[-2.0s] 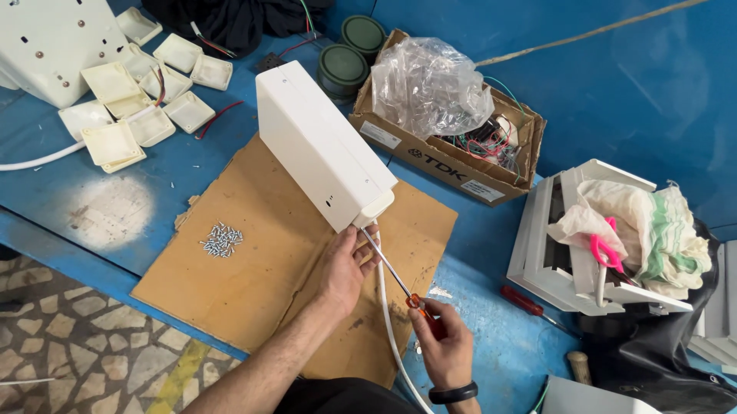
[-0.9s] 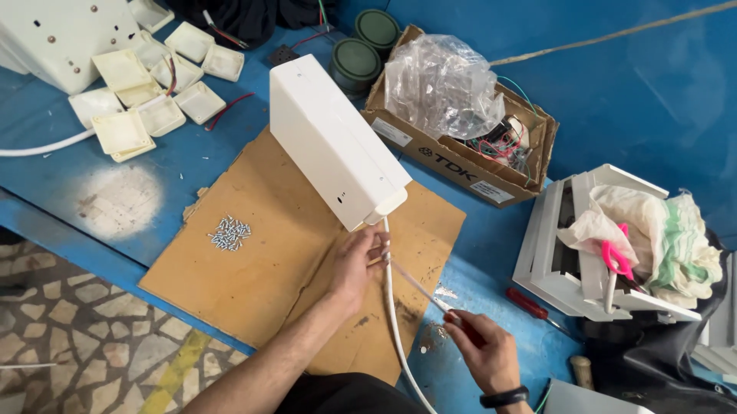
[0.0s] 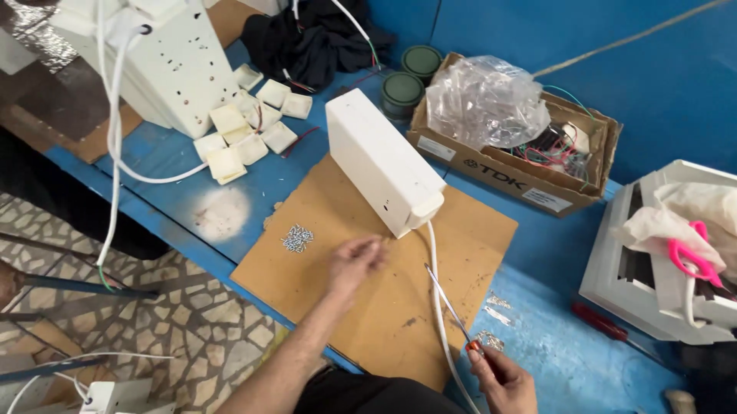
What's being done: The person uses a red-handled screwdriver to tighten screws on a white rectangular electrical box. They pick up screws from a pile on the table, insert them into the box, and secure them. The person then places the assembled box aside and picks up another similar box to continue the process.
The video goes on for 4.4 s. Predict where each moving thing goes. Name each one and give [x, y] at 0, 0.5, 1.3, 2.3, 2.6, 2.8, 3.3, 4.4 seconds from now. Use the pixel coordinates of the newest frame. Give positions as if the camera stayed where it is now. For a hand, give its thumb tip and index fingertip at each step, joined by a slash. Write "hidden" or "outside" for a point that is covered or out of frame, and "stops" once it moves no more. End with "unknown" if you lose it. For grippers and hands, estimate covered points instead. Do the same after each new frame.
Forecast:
red-handled screwdriver: [465, 331] [463, 339] [465, 326] [451, 327] [444, 328] [445, 328] [442, 329] [473, 340]
small silver screw: hidden hidden hidden [311, 228] [347, 256] [347, 256] hidden [415, 275]
left hand: [374, 245]/[375, 238] [247, 202]/[252, 188] [283, 235]/[284, 236] [310, 235]/[305, 232] [337, 255]/[335, 250] [334, 254]/[334, 247] [349, 261]/[344, 258] [410, 276]/[415, 271]
right hand: [473, 355]/[474, 347] [468, 359]/[472, 351] [469, 345]/[471, 342] [456, 350]/[456, 341] [451, 353]/[453, 345] [452, 353]/[455, 346] [449, 353]/[452, 345] [484, 364]/[481, 352]

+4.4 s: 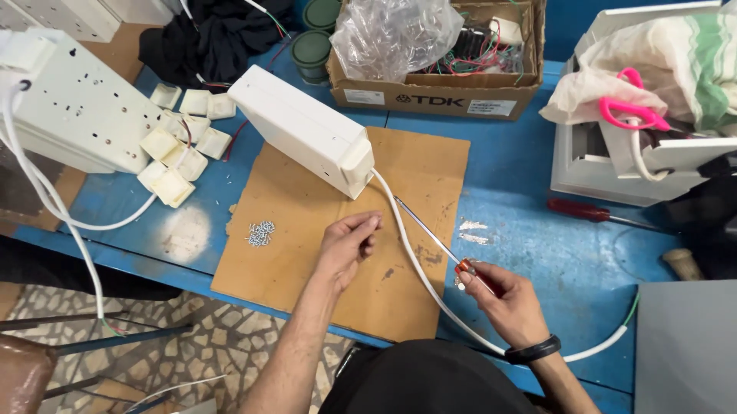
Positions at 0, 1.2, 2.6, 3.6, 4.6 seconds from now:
red-handled screwdriver: [453, 258] [435, 259] [415, 225] [421, 226] [414, 223]
small silver screw: [379, 217] [372, 208] [361, 183] [360, 184] hidden
left hand: [373, 220]/[379, 213] [363, 204]/[368, 204] [359, 189]/[368, 183] [386, 199]/[390, 201] [344, 169]/[357, 172]
right hand: [466, 277]/[466, 266] [450, 280]/[452, 270] [427, 246]/[434, 234] [461, 244]/[452, 258] [431, 248]/[432, 226]

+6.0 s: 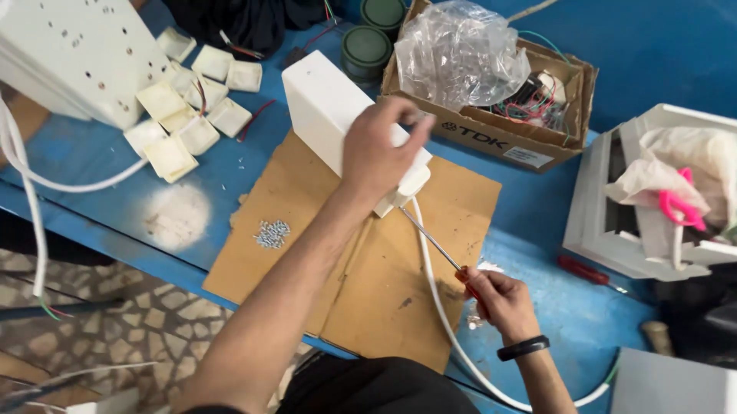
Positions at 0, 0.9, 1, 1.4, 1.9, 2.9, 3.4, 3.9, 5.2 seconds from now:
red-handled screwdriver: [449, 260] [443, 257] [447, 256] [443, 253] [435, 261] [440, 252] [431, 251] [436, 255] [440, 251]
white electrical box with cable: [349, 130] [374, 127] [376, 129] [375, 130] [373, 135] [369, 131] [347, 132] [351, 136] [353, 135]
small silver screw: hidden [414, 205] [418, 206] [420, 207] [415, 211] [412, 204] [394, 204] [396, 206] [401, 207]
left hand: [428, 122]/[412, 120] [442, 128]/[427, 134] [437, 127]/[425, 130] [433, 127]/[418, 133] [432, 125]/[418, 132] [426, 121]/[413, 128] [407, 123]/[397, 128] [408, 125]/[397, 132] [413, 131]/[401, 138]
right hand: [472, 272]/[465, 277] [477, 274]/[477, 278] [480, 275]/[482, 276] [477, 277]/[480, 276] [475, 273]/[475, 273] [472, 274]/[472, 271] [458, 271]/[455, 272] [467, 262]/[456, 269] [455, 271]/[464, 262]

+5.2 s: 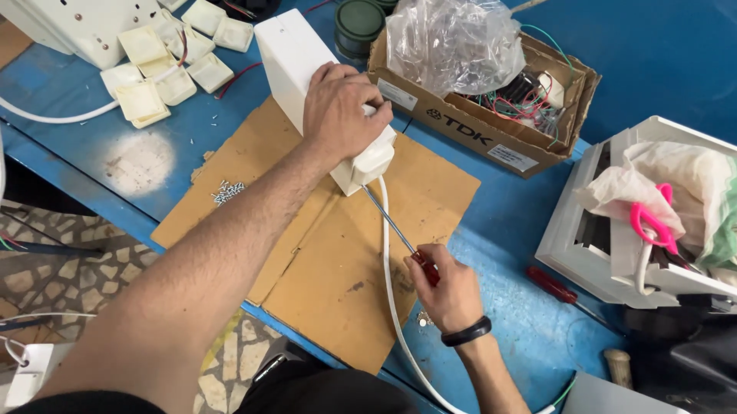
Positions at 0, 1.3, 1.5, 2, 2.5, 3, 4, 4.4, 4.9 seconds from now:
red-handled screwdriver: [405, 241] [443, 217] [444, 218] [442, 221] [442, 223] [481, 269] stops
white electrical box with cable: [324, 101] [325, 97] [324, 99] [323, 101] [324, 101] [318, 100] [321, 84] [327, 98] [324, 95]
left hand: [386, 106]/[373, 113] [387, 103]/[375, 109] [386, 106]/[374, 111] [388, 106]/[374, 113] [387, 105]/[376, 111] [385, 104]/[372, 110] [377, 89]/[373, 92] [263, 28]/[262, 30] [273, 36]/[278, 41]
right hand: [409, 261]/[421, 254] [456, 244]/[464, 227] [451, 243]/[463, 227] [452, 234]/[456, 226] [460, 241]/[453, 241] [416, 202]/[423, 199] [389, 169]/[383, 186] [377, 193]/[396, 185] [382, 171]/[385, 176]

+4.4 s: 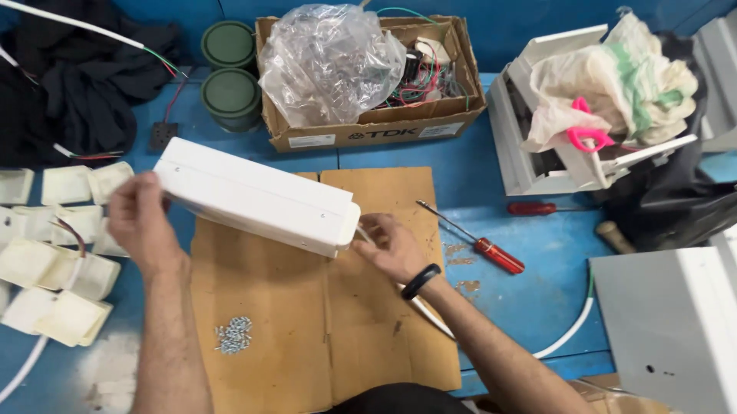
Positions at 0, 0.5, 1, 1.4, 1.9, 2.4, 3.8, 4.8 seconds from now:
white electrical box with cable: [256, 198] [259, 190] [261, 194] [260, 204] [344, 189] [708, 303] outside outside
left hand: [148, 178]/[147, 180] [166, 182]/[171, 179] [169, 184]/[176, 183] [160, 194]/[180, 184] unknown
right hand: [357, 245]/[364, 224] [354, 231]/[353, 226] [357, 235]/[350, 227] [356, 246]/[359, 227] [330, 256]/[353, 203] [491, 386]/[507, 315] [679, 376]/[632, 372] outside/[603, 412]

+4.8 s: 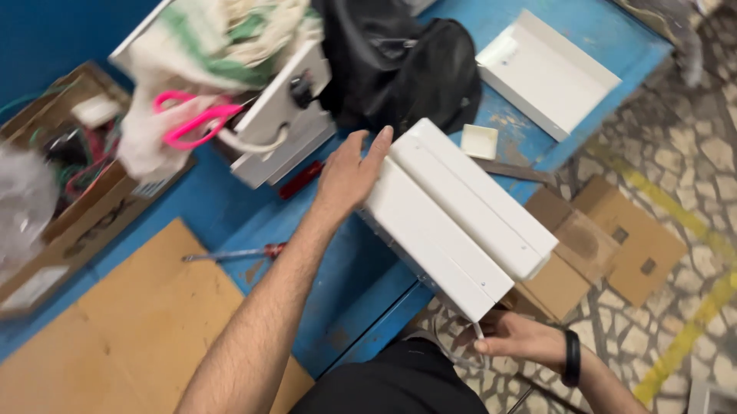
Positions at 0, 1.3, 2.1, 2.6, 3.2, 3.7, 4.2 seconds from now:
red-handled screwdriver: [253, 253] [290, 251] hidden hidden [95, 413] outside hidden
white electrical box with cable: [432, 241] hidden hidden hidden outside outside hidden
left hand: [386, 137]/[362, 138] outside outside outside outside outside outside
right hand: [484, 340]/[465, 333] [326, 262]/[311, 245] unknown

